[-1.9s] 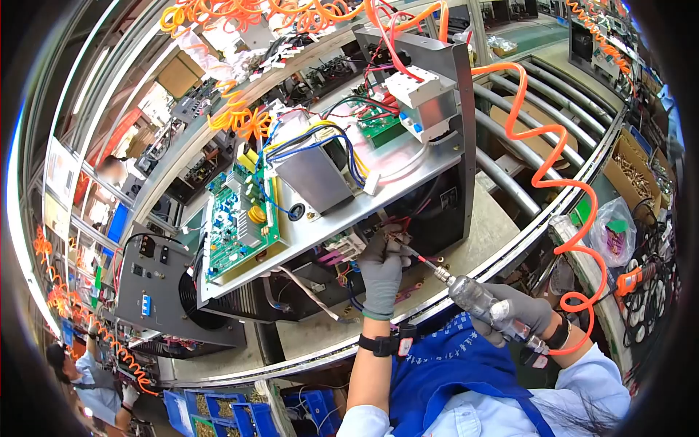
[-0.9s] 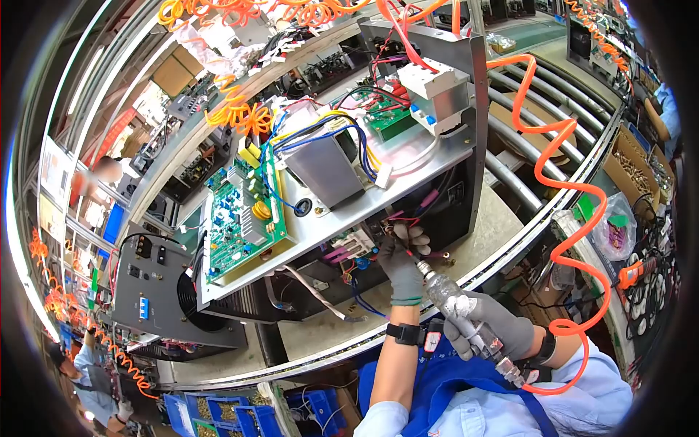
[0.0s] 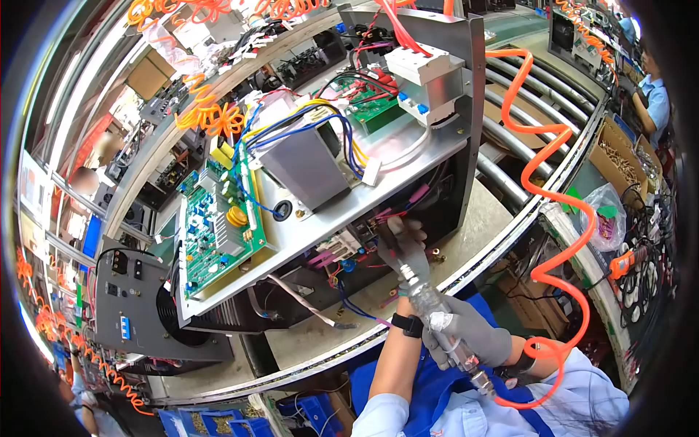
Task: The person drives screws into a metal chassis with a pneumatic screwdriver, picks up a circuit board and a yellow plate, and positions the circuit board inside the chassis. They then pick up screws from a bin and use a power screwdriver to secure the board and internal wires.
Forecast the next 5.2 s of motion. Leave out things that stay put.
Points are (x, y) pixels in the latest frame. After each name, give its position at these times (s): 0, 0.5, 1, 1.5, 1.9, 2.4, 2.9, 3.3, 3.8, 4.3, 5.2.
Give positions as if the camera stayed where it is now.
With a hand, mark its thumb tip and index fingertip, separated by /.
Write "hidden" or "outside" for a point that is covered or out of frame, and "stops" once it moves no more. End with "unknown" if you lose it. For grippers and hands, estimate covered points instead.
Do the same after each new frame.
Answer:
pneumatic screwdriver: (437, 318) (454, 336) (456, 347) (479, 349) (507, 333) (505, 323) (485, 320) (474, 318) (477, 318) (483, 316) (496, 308)
left hand: (390, 218)/(404, 222) (408, 325)/(399, 315) (345, 318)/(334, 322) (365, 294)/(377, 285) (407, 277)/(417, 270) (380, 237)/(394, 231) (383, 247)/(389, 242) (375, 245)/(382, 240) (380, 239)/(387, 232) (389, 249)/(386, 238) (404, 230)/(395, 225)
right hand: (432, 322)/(423, 316) (472, 340)/(440, 339) (473, 353)/(443, 348) (493, 368)/(462, 349) (535, 331)/(491, 339) (527, 327)/(485, 325) (492, 322)/(461, 315) (476, 334)/(451, 313) (482, 337)/(459, 309) (500, 336)/(462, 311) (523, 308)/(474, 311)

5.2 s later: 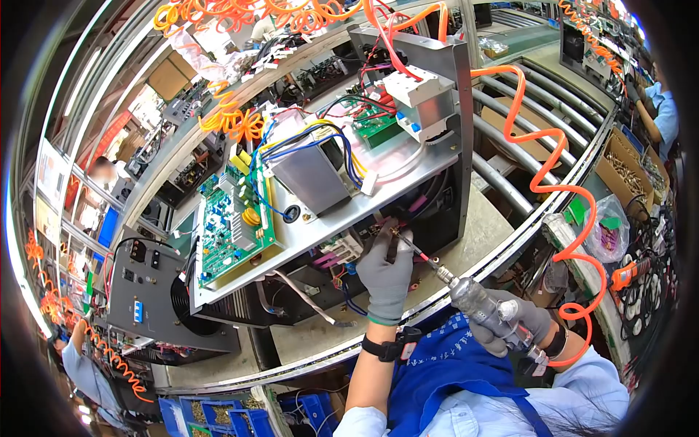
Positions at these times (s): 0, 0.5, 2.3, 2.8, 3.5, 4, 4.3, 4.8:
pneumatic screwdriver: (484, 309) (479, 324) (439, 342) (433, 363) (466, 358) (473, 352) (482, 341) (483, 336)
left hand: (403, 234)/(395, 229) (409, 238)/(402, 241) (403, 292)/(403, 286) (349, 311)/(337, 320) (378, 324)/(386, 319) (394, 303)/(402, 303) (389, 309)/(385, 301) (389, 313)/(385, 302)
right hand: (507, 310)/(464, 312) (494, 308)/(459, 325) (440, 337)/(422, 337) (431, 367)/(418, 363) (468, 367)/(449, 361) (478, 366)/(459, 359) (492, 354)/(470, 341) (497, 347)/(466, 333)

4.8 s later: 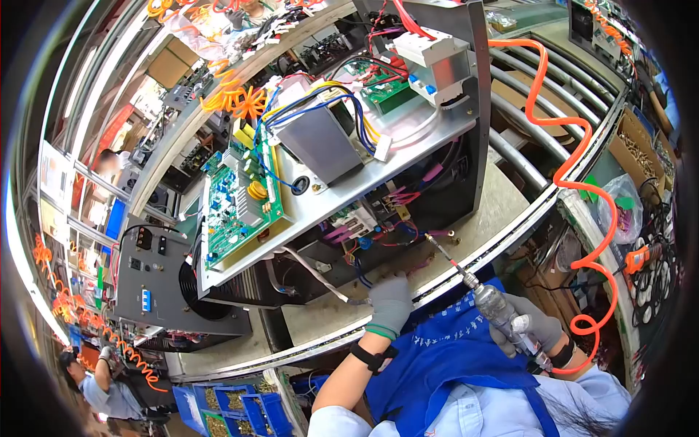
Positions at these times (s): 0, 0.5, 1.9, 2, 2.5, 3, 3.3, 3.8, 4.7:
pneumatic screwdriver: (502, 315) (487, 306) (438, 305) (436, 304) (456, 324) (449, 332) (462, 333) (485, 339) (509, 320)
left hand: (403, 290)/(399, 278) (351, 252)/(353, 240) (356, 239)/(359, 217) (357, 239)/(360, 218) (311, 274)/(302, 264) (357, 287)/(343, 296) (363, 298)/(364, 299) (396, 281)/(410, 286) (427, 266)/(420, 265)
right hand: (518, 327)/(485, 311) (500, 316)/(465, 295) (438, 304)/(422, 297) (438, 304)/(421, 296) (458, 323)/(437, 315) (448, 332)/(434, 328) (463, 343)/(445, 329) (485, 354)/(471, 339) (512, 338)/(493, 316)

